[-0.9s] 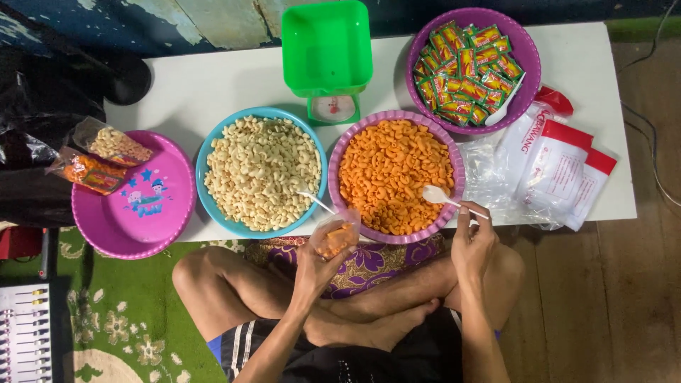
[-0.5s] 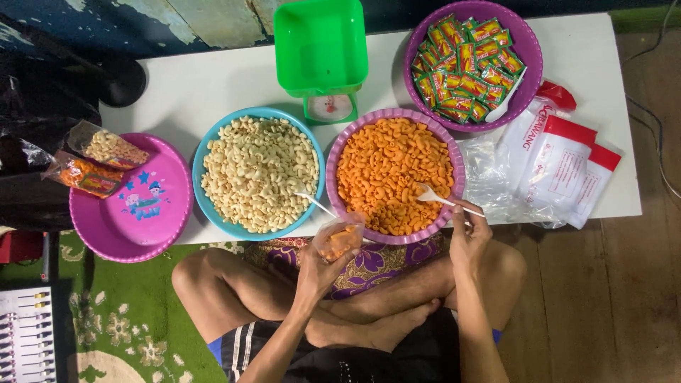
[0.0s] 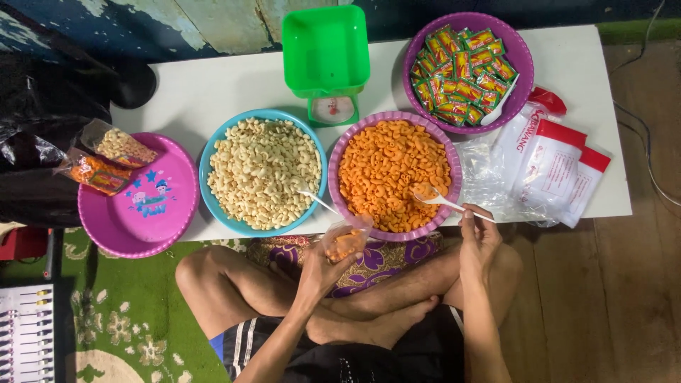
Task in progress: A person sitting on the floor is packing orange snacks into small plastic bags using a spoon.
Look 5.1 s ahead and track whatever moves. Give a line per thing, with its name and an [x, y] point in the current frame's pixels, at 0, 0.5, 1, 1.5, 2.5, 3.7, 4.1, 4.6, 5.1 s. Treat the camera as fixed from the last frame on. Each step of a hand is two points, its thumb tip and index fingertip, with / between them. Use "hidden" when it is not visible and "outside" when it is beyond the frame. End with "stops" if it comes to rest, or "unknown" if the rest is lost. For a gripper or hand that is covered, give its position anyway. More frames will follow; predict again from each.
white plastic spoon: [449, 203] [434, 242] [391, 303] [386, 343] [457, 217] [449, 208] [444, 233] [413, 283] [382, 325]
small clear plastic bag of orange snacks: [346, 242] [358, 271] [349, 305] [348, 318] [332, 260] [353, 247] [365, 270] [370, 302] [359, 317]
left hand: [364, 258]/[353, 230] [368, 300]/[360, 275] [360, 338]/[361, 286] [351, 345]/[356, 317] [348, 273]/[334, 243] [369, 266]/[357, 236] [371, 302]/[369, 272] [375, 343]/[376, 306] [363, 358]/[372, 312]
right hand: [468, 213]/[464, 206] [459, 245]/[453, 239] [409, 308]/[400, 299] [406, 361]/[398, 348] [469, 224]/[467, 219] [470, 216]/[466, 210] [472, 241]/[465, 236] [437, 286]/[430, 279] [402, 343]/[396, 329]

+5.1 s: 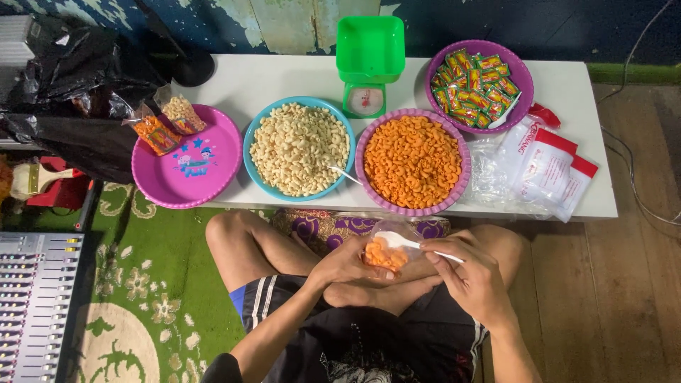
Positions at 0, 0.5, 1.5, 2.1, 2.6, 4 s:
white plastic spoon: [413, 245] [410, 249] [403, 242] [470, 188] [457, 180] [440, 228]
small clear plastic bag of orange snacks: [388, 250] [386, 250] [384, 242] [361, 211] [368, 191] [388, 240]
left hand: [391, 280]/[398, 251] [393, 278]/[400, 239] [392, 263]/[396, 227] [378, 229]/[369, 198] [380, 206]/[372, 183] [393, 262]/[399, 225]
right hand: [429, 259]/[425, 248] [427, 260]/[421, 251] [421, 253]/[413, 245] [484, 199]/[480, 194] [469, 188]/[465, 181] [464, 234]/[456, 228]

